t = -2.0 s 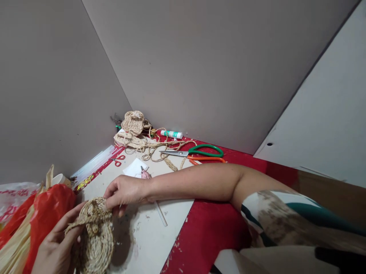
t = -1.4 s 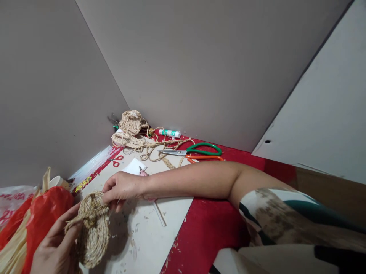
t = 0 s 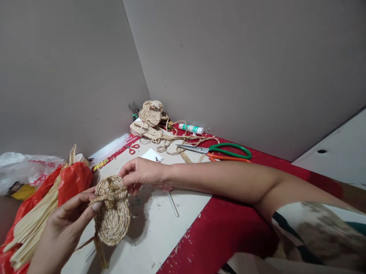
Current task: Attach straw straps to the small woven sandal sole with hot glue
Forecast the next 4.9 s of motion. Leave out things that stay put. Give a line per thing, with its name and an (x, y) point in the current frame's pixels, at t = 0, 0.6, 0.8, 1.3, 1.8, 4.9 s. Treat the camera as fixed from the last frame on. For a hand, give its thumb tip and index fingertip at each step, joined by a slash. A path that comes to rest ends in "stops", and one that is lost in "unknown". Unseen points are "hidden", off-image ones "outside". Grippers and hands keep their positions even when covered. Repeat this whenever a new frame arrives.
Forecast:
small woven straw sandal sole: (112, 211) (112, 209) (113, 206) (109, 205) (105, 200) (113, 195)
long braided straw strap: (102, 199) (99, 194) (100, 193) (96, 193) (92, 195) (96, 190)
left hand: (102, 206)/(98, 201) (92, 205)/(88, 196) (93, 206)/(89, 197) (93, 198)/(84, 196) (88, 199)/(78, 198) unknown
right hand: (120, 187)/(120, 183) (120, 182)/(119, 177) (120, 180)/(119, 176) (117, 175)/(120, 170) (121, 186)/(116, 173) (120, 181)/(123, 176)

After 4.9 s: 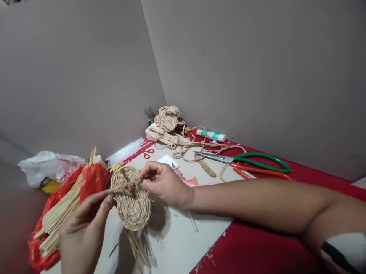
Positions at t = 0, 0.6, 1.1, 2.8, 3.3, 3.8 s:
long braided straw strap: (116, 191) (120, 193) (121, 193) (118, 192) (124, 191) (123, 192)
right hand: (138, 185)/(141, 180) (139, 184)/(143, 178) (140, 183)/(144, 177) (137, 184)/(135, 176) (142, 181)/(141, 172) (140, 179)/(142, 172)

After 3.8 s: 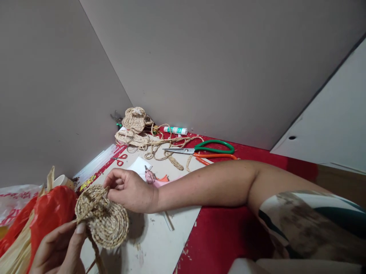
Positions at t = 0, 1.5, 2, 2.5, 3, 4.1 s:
long braided straw strap: (85, 219) (85, 222) (87, 223) (92, 220) (94, 220) (95, 219)
left hand: (87, 223)/(74, 222) (87, 226)/(76, 225) (88, 225)/(80, 224) (93, 222)/(84, 221) stops
right hand: (106, 198)/(107, 189) (106, 202)/(106, 197) (108, 202)/(106, 198) (110, 199)/(108, 198) stops

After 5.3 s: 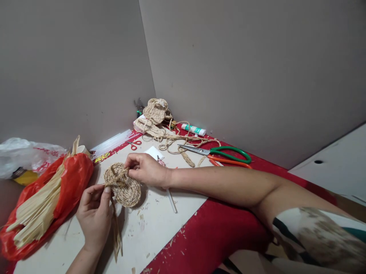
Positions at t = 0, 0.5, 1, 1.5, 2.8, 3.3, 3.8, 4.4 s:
small woven straw sandal sole: (123, 186) (123, 185) (123, 182) (124, 180) (127, 188) (127, 187) (131, 194) (132, 193)
long braided straw strap: (111, 189) (112, 189) (115, 188) (119, 191) (117, 202) (118, 201) (120, 230) (117, 224)
left hand: (109, 189)/(103, 188) (111, 190)/(105, 188) (114, 190)/(106, 187) (118, 194)/(113, 192) (116, 187)/(116, 186) (119, 187)/(119, 187) (122, 193)/(124, 181) (126, 195)/(134, 185)
right hand: (128, 173)/(126, 171) (129, 172)/(126, 169) (128, 170)/(126, 167) (130, 169)/(126, 165) (132, 173)/(124, 173) (132, 169)/(126, 171) (143, 195)/(145, 200) (145, 196)/(148, 201)

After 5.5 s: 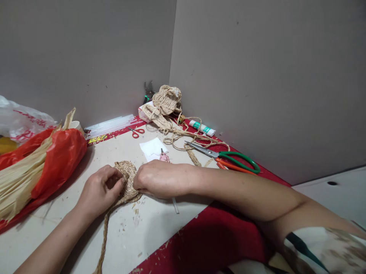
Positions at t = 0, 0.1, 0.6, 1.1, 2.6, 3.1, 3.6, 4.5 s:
long braided straw strap: (108, 216) (107, 216) (106, 216) (107, 214) (104, 216) (101, 218) (101, 218) (113, 203)
left hand: (124, 179)/(122, 180) (126, 180)/(123, 182) (127, 176)/(124, 181) (123, 172)/(120, 183) (127, 172)/(122, 179) (127, 170)/(117, 180) (124, 168)/(116, 177) (122, 172)/(116, 188)
right hand: (143, 187)/(146, 194) (143, 187)/(145, 194) (145, 186)/(147, 194) (145, 186)/(147, 194) (136, 190)/(139, 193) (137, 188)/(138, 195) (138, 190)/(138, 195) (136, 177)/(138, 181)

